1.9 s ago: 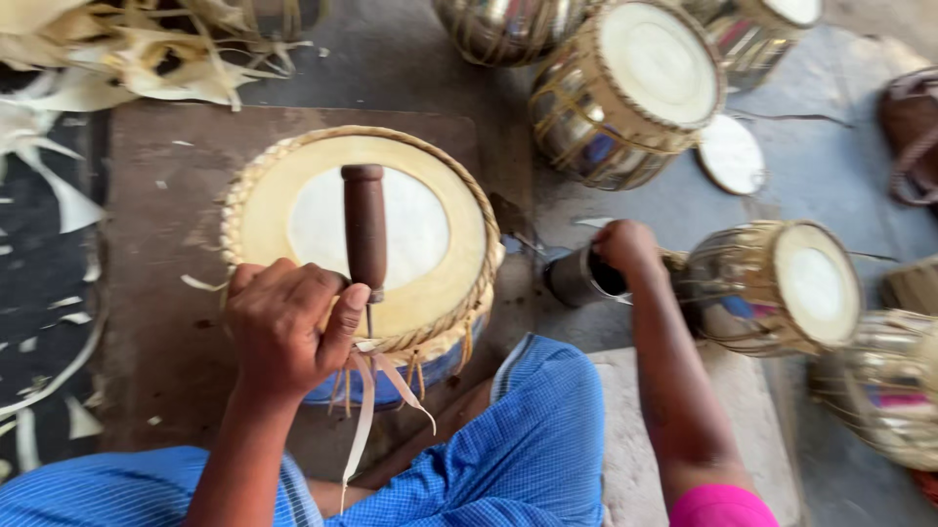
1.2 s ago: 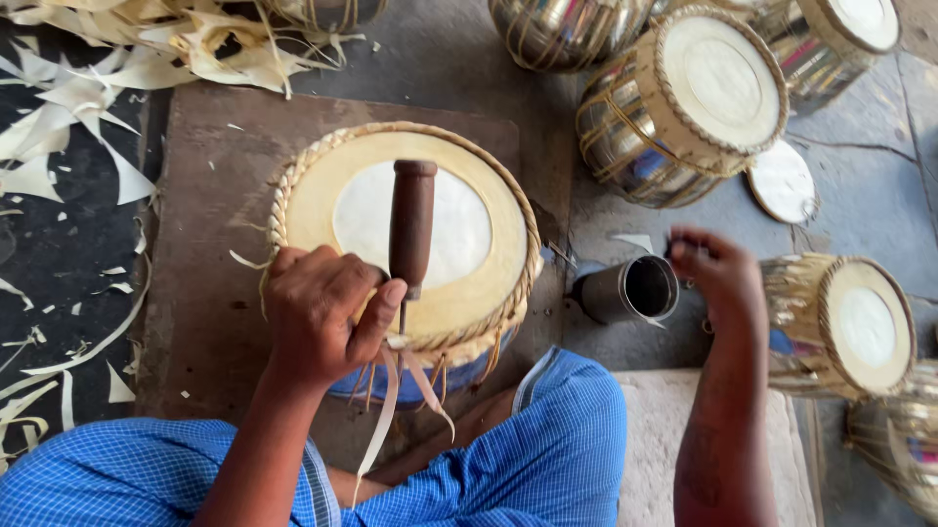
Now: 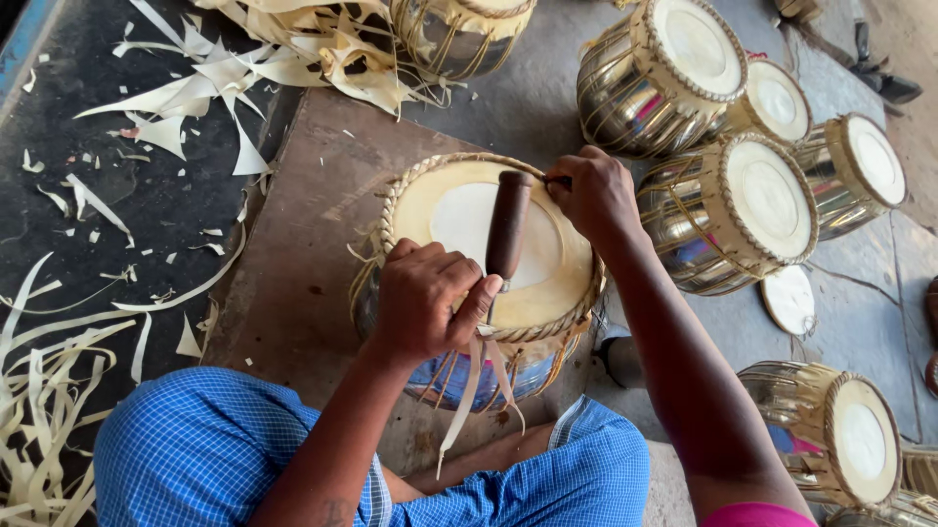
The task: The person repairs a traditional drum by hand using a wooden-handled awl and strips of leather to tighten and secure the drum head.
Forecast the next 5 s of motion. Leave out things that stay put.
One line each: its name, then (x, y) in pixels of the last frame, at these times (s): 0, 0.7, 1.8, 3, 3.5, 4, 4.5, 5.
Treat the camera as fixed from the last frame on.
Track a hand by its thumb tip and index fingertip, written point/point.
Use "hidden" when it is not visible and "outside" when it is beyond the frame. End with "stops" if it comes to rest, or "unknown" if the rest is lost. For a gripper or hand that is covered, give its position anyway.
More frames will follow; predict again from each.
wooden-handled awl: (507, 234) (595, 277) (588, 346) (567, 331) (562, 324) (567, 328) (568, 305) (536, 353)
tabla drum with partly braided rim: (484, 271) (538, 299) (547, 318) (539, 312) (536, 309) (541, 311) (528, 298) (522, 292)
small dark wad of cloth: (555, 180) (620, 263) (559, 200) (598, 237) (590, 228) (607, 255) (580, 309) (547, 375)
long pale leather strip: (465, 398) (465, 398) (465, 398) (465, 398) (465, 398) (465, 398) (465, 398) (523, 445)
left hand: (498, 279)/(473, 291) (595, 314)/(549, 313) (571, 379)/(522, 369) (541, 369)/(502, 352) (536, 362)/(492, 350) (531, 362)/(491, 353) (533, 344)/(489, 345) (551, 341)/(508, 351)
right hand: (552, 188)/(552, 175) (611, 271)/(618, 260) (561, 203)/(554, 194) (590, 243)/(583, 230) (583, 229)/(577, 214) (606, 253)/(603, 238) (616, 347)/(619, 328) (548, 398)/(563, 385)

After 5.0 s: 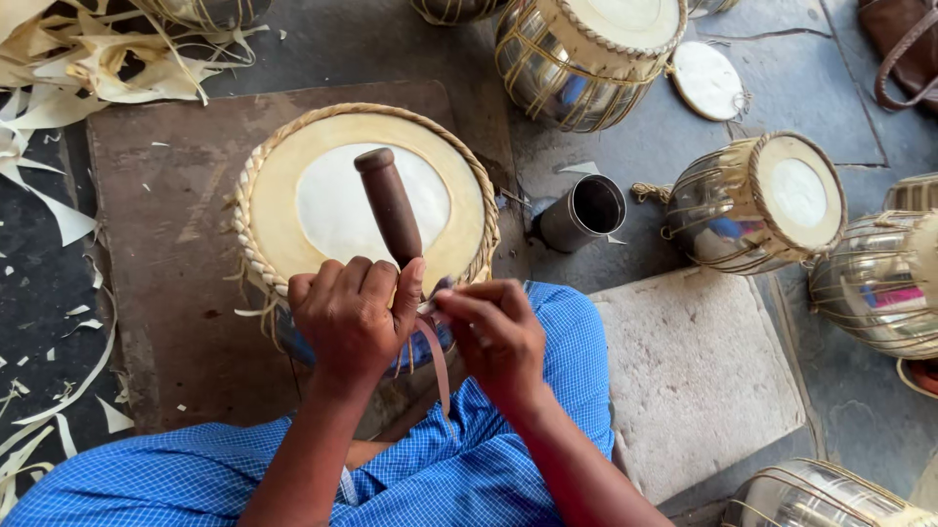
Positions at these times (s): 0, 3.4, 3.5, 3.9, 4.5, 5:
tabla drum with partly braided rim: (366, 227) hidden (371, 261) (366, 251) stops
small dark wad of cloth: (441, 291) (613, 362) (614, 361) (625, 344) stops
long pale leather strip: (438, 366) hidden hidden hidden (373, 408) (389, 415)
right hand: (456, 310)/(456, 293) (606, 359)/(617, 348) (605, 357)/(618, 346) (622, 345)/(635, 324) (384, 413)/(372, 439) (394, 439)/(392, 429)

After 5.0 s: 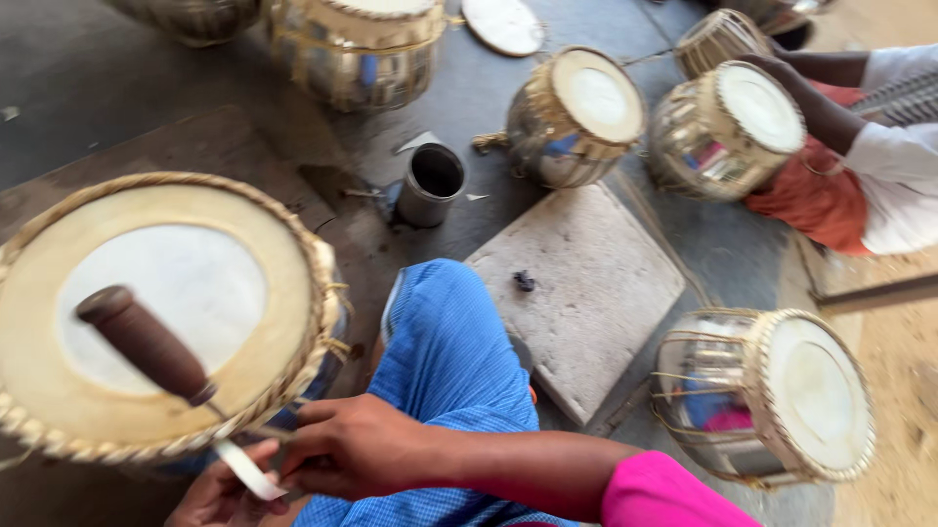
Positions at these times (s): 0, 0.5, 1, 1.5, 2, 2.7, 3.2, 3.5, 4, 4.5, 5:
wooden-handled awl: (152, 350) (152, 350) (163, 349) (168, 346) (174, 345) (178, 342) (167, 286) (215, 182) (369, 507) stops
tabla drum with partly braided rim: (164, 322) (164, 322) (164, 322) (164, 322) (164, 322) (164, 322) (156, 301) (200, 303) (178, 306) (169, 303) (177, 310)
long pale leather strip: (249, 471) (213, 478) (205, 483) (200, 482) (194, 481) (138, 492) (138, 492) (138, 492) (138, 492) (229, 414) (240, 353)
left hand: (275, 468)/(279, 421) (275, 447)/(285, 432) (259, 457)/(257, 443) (262, 452)/(261, 443) (262, 444)/(269, 428) (251, 427)/(199, 440) (257, 394)/(240, 387) (265, 402)/(270, 393) (260, 398)/(246, 388) (269, 407)/(241, 398) (270, 403)/(246, 409)
right hand: (302, 486)/(297, 477) (313, 385)/(297, 376) (58, 298)/(29, 284) (90, 288)/(70, 290) (110, 283)/(99, 284) (107, 290)/(91, 275) (108, 247)/(91, 173) (197, 194)/(185, 183) (299, 378)/(282, 352) (265, 388)/(243, 378) (282, 308)/(276, 309)

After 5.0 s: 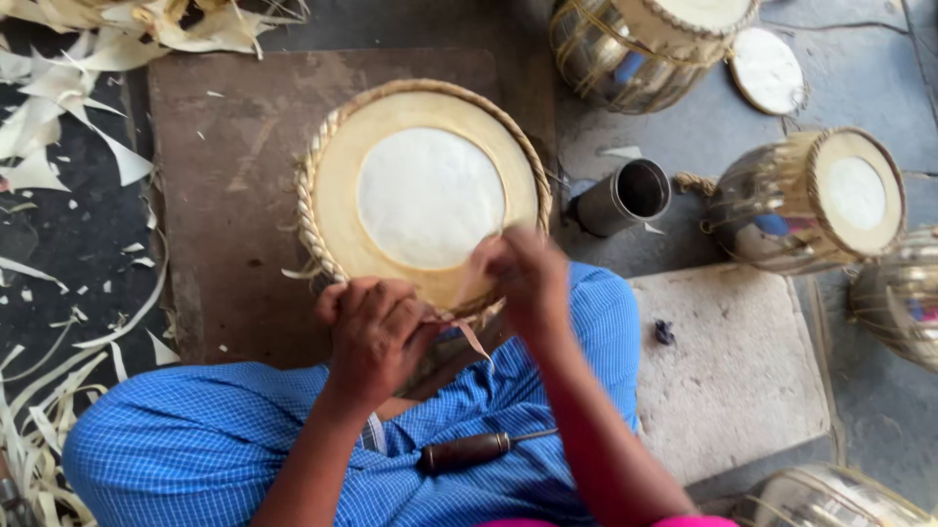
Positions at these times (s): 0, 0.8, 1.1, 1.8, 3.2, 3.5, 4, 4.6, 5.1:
wooden-handled awl: (476, 449) (624, 284) (551, 223) (443, 224) (429, 211) (429, 211) (436, 212) (446, 214) (444, 213)
long pale leather strip: (475, 272) (458, 270) stops
short pale leather strip: (473, 340) (473, 340) (473, 340) (473, 340) (388, 331) (405, 332) (421, 335) stops
left hand: (444, 319)/(427, 313) (458, 289)/(445, 295) (458, 295)/(447, 301) (451, 297)/(440, 308) (405, 341)/(390, 341) (418, 337)/(397, 342) (431, 333)/(404, 322) stops
right hand: (491, 249)/(488, 247) (614, 286)/(651, 224) (571, 185)/(600, 170) (429, 181)/(426, 211) (422, 358)/(428, 354) (504, 311)/(508, 297) (408, 141)/(411, 123) (435, 131)/(418, 144) (429, 130)/(415, 141)

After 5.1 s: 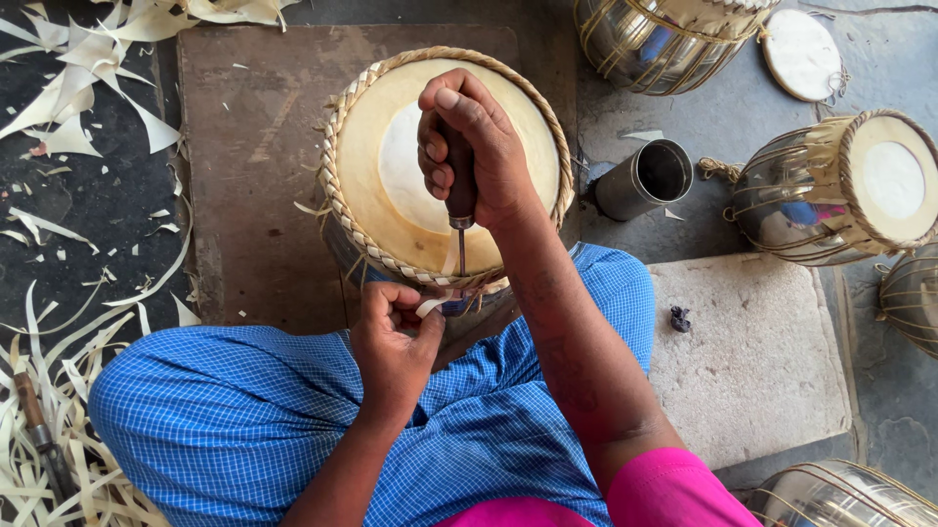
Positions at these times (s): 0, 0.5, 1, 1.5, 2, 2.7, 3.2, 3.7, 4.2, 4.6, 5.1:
wooden-handled awl: (460, 179) (461, 178) (462, 175) (583, 97) (489, 404) (489, 404) (489, 419) (626, 168) (503, 128) (592, 268) (534, 236)
tabla drum with partly braided rim: (446, 179) (446, 179) (446, 179) (449, 176) (453, 176) (445, 174) (445, 174) (438, 164) (428, 158) (443, 161) (432, 174)
short pale leather strip: (431, 306) (441, 303) hidden hidden hidden (502, 247) (499, 241) stops
left hand: (439, 307)/(416, 297) (461, 303)/(436, 296) (456, 305)/(475, 272) (465, 296)/(481, 278) (460, 291)/(453, 268) (476, 292)/(455, 278) (485, 292)/(470, 258) (484, 306)/(475, 271) (484, 301)/(481, 272) (506, 293)/(501, 276) (483, 262)/(473, 255)
right hand: (448, 91)/(433, 103) (451, 92)/(436, 102) (444, 135)/(457, 91) (577, 58)/(557, 34) (473, 297)/(494, 255) (501, 243)/(505, 241) (476, 446)/(465, 419) (737, 200)/(755, 155) (578, 200)/(612, 179) (563, 345)/(621, 281) (803, 213)/(885, 139)

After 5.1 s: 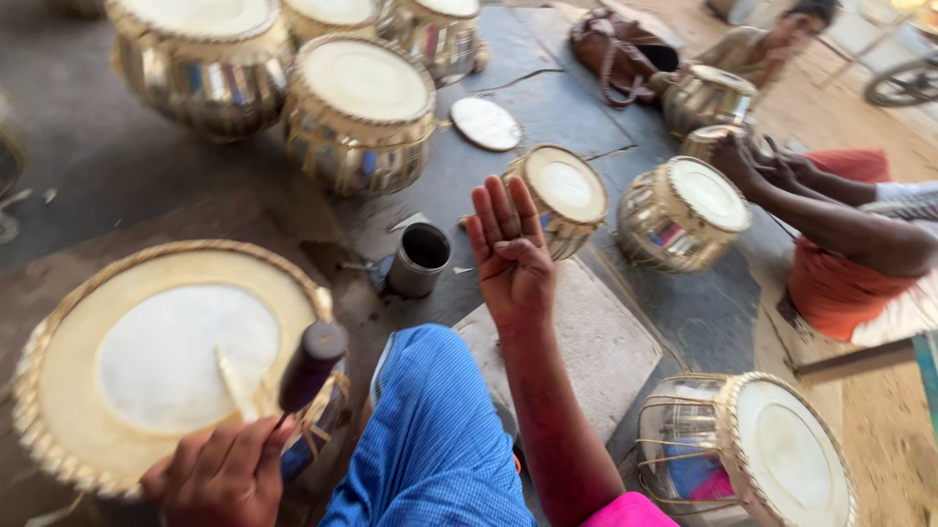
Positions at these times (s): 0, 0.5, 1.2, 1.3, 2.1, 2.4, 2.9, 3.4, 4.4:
wooden-handled awl: (306, 376) (265, 396) (291, 401) (296, 399) (262, 377) (287, 384) (396, 403) (416, 463) (377, 503)
tabla drum with partly braided rim: (179, 373) (186, 365) (180, 377) (180, 376) (191, 365) (193, 365) (200, 366) (197, 366) (187, 360)
long pale leather strip: (234, 384) (234, 384) (234, 384) (234, 384) (234, 384) (234, 384) (234, 384) (234, 384) (305, 423)
left hand: (288, 418)/(274, 417) (270, 422)/(251, 431) (285, 435)/(265, 435) (289, 435)/(270, 434) (294, 451)/(269, 451) (295, 454)/(268, 460) (298, 463)/(279, 458) (299, 461)/(280, 457) (293, 430)/(295, 418)
right hand: (501, 247)/(515, 182) (523, 231)/(529, 180) (516, 237)/(518, 191) (508, 236)/(515, 188) (343, 368)/(320, 383) (350, 357)/(342, 357) (414, 431)/(374, 404) (425, 502)/(386, 444) (356, 412)/(350, 437)

